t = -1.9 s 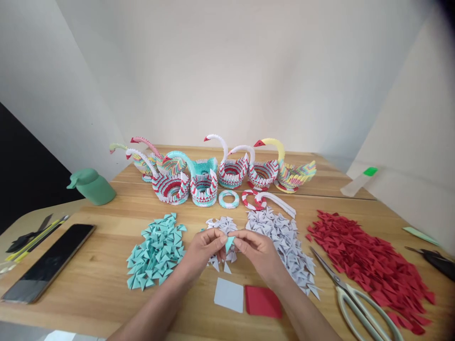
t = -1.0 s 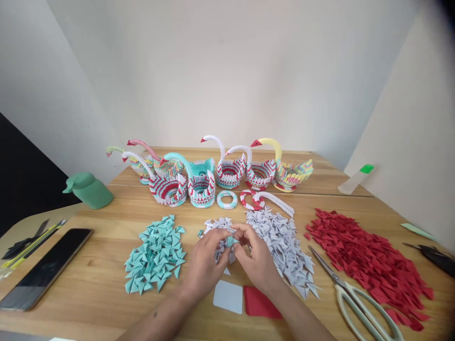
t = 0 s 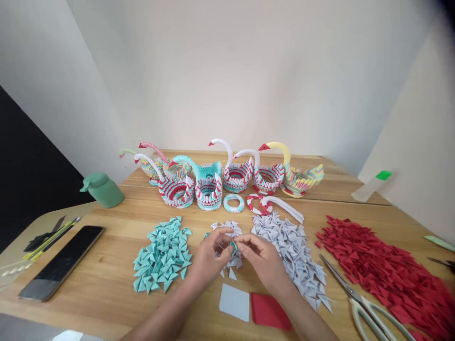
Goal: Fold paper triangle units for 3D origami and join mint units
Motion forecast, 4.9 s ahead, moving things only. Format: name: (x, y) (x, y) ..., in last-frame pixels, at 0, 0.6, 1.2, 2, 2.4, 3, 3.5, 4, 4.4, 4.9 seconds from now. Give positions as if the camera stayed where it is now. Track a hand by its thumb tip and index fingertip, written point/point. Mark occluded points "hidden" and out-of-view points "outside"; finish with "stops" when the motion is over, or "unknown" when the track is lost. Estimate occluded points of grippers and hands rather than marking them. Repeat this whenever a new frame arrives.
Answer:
left hand: (233, 247)/(234, 233) (230, 251)/(238, 236) (236, 244)/(244, 246) (227, 245)/(230, 254) (228, 246)/(234, 251) (233, 244)/(231, 251) (232, 244)/(233, 254) (238, 248)/(236, 253) (240, 248)/(237, 252) (233, 239)/(231, 250)
right hand: (238, 243)/(233, 244) (242, 245)/(234, 243) (241, 244)/(238, 230) (240, 247)/(237, 244) (243, 247)/(241, 256) (238, 240)/(236, 245) (235, 244)/(236, 248) (236, 246)/(237, 247) (240, 241)/(241, 249) (240, 246)/(233, 248)

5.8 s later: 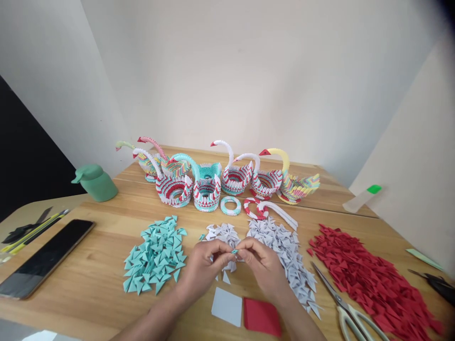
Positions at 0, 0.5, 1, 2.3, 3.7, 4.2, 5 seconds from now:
mint folded paper unit: (235, 252) (242, 249) (237, 249) (235, 249) (213, 277) (104, 258) (110, 257)
pile of mint paper triangles: (156, 255) (156, 255) (156, 255) (156, 255) (156, 255) (156, 255) (183, 236)
left hand: (234, 253)/(233, 259) (230, 247)/(232, 255) (233, 250)/(233, 258) (229, 250)/(231, 258) (211, 285)/(213, 297) (96, 259)/(106, 259) (181, 264)/(179, 222)
right hand: (239, 248)/(236, 255) (242, 247)/(238, 249) (241, 247)/(229, 242) (237, 244)/(235, 249) (219, 278)/(220, 288) (223, 266)/(220, 268) (227, 260)/(222, 265)

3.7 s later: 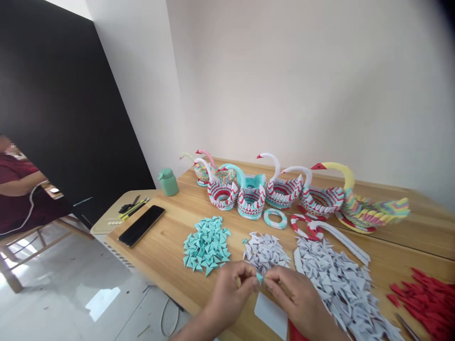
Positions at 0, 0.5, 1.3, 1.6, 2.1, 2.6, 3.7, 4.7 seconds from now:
mint folded paper unit: (259, 278) (172, 236) (176, 237) stops
pile of mint paper triangles: (208, 244) (208, 244) (228, 236) (228, 235) (224, 236) (224, 236) (223, 236) (226, 230)
left hand: (256, 283)/(259, 294) (169, 236)/(173, 238) (225, 261)/(225, 224) (223, 237)/(224, 218) unknown
right hand: (265, 280)/(266, 290) (269, 270)/(265, 273) (273, 266)/(267, 272) (272, 266)/(267, 272) (273, 265)/(268, 271) (279, 263)/(274, 264) (251, 234)/(248, 245) (259, 242)/(250, 241)

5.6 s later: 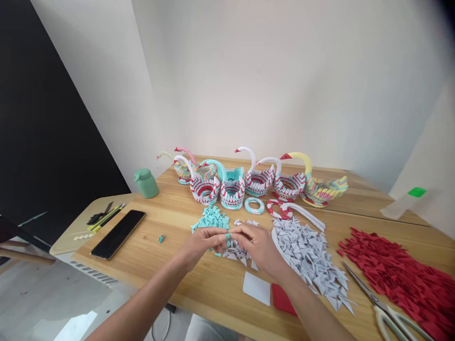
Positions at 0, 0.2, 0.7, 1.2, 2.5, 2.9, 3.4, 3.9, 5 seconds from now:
mint folded paper unit: (228, 238) (227, 234) (228, 229) (232, 226) (244, 237) (248, 236) (255, 235) (259, 233) (256, 237)
left hand: (227, 236)/(230, 237) (229, 237)/(227, 239) (225, 230)/(222, 232) (229, 227)/(227, 231) (244, 238)/(241, 243) (224, 224)/(221, 233) (253, 233)/(253, 239) (259, 231)/(256, 238) (257, 237)/(263, 243)
right hand: (232, 234)/(227, 238) (232, 233)/(229, 239) (233, 226)/(230, 231) (236, 224)/(234, 228) (248, 237)/(245, 243) (237, 225)/(230, 224) (260, 235)/(253, 235) (263, 235)/(255, 230) (263, 239)/(255, 235)

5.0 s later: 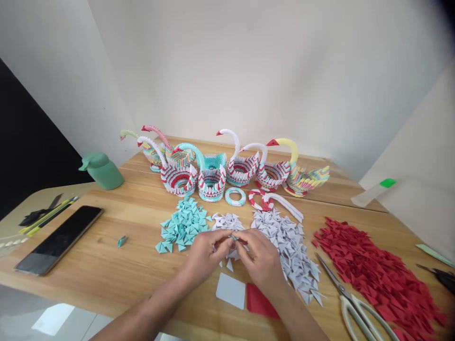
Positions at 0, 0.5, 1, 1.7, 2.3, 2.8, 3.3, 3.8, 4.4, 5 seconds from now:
left hand: (234, 239)/(240, 243) (230, 229)/(234, 249) (234, 235)/(233, 249) (231, 237)/(224, 248) (228, 239)/(226, 249) (227, 235)/(227, 245) (229, 235)/(227, 247) (234, 236)/(231, 242) (235, 238)/(230, 240) (234, 245)/(235, 228)
right hand: (240, 240)/(232, 236) (239, 241)/(230, 237) (240, 239)/(233, 238) (235, 242)/(230, 239) (238, 243)/(231, 239) (240, 240)/(234, 246) (238, 236)/(237, 243) (239, 236)/(238, 243) (237, 242)/(230, 237) (240, 240)/(234, 240)

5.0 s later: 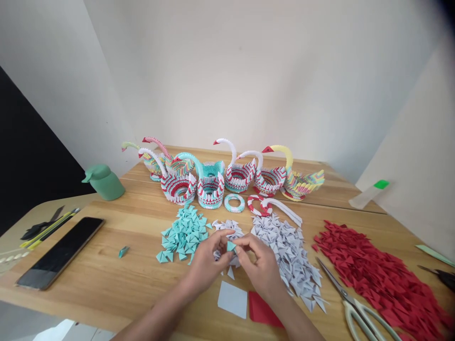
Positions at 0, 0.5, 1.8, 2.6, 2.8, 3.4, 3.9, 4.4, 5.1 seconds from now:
left hand: (233, 252)/(234, 234) (229, 246)/(231, 251) (228, 246)/(230, 252) (233, 247)/(229, 243) (234, 244)/(229, 250) (228, 239)/(226, 253) stops
right hand: (239, 247)/(233, 247) (240, 245)/(235, 245) (239, 243)/(233, 242) (237, 243)/(231, 241) (236, 243)/(231, 241) (233, 247)/(227, 241) (232, 249)/(226, 244) (232, 251)/(228, 248) (234, 251)/(230, 248)

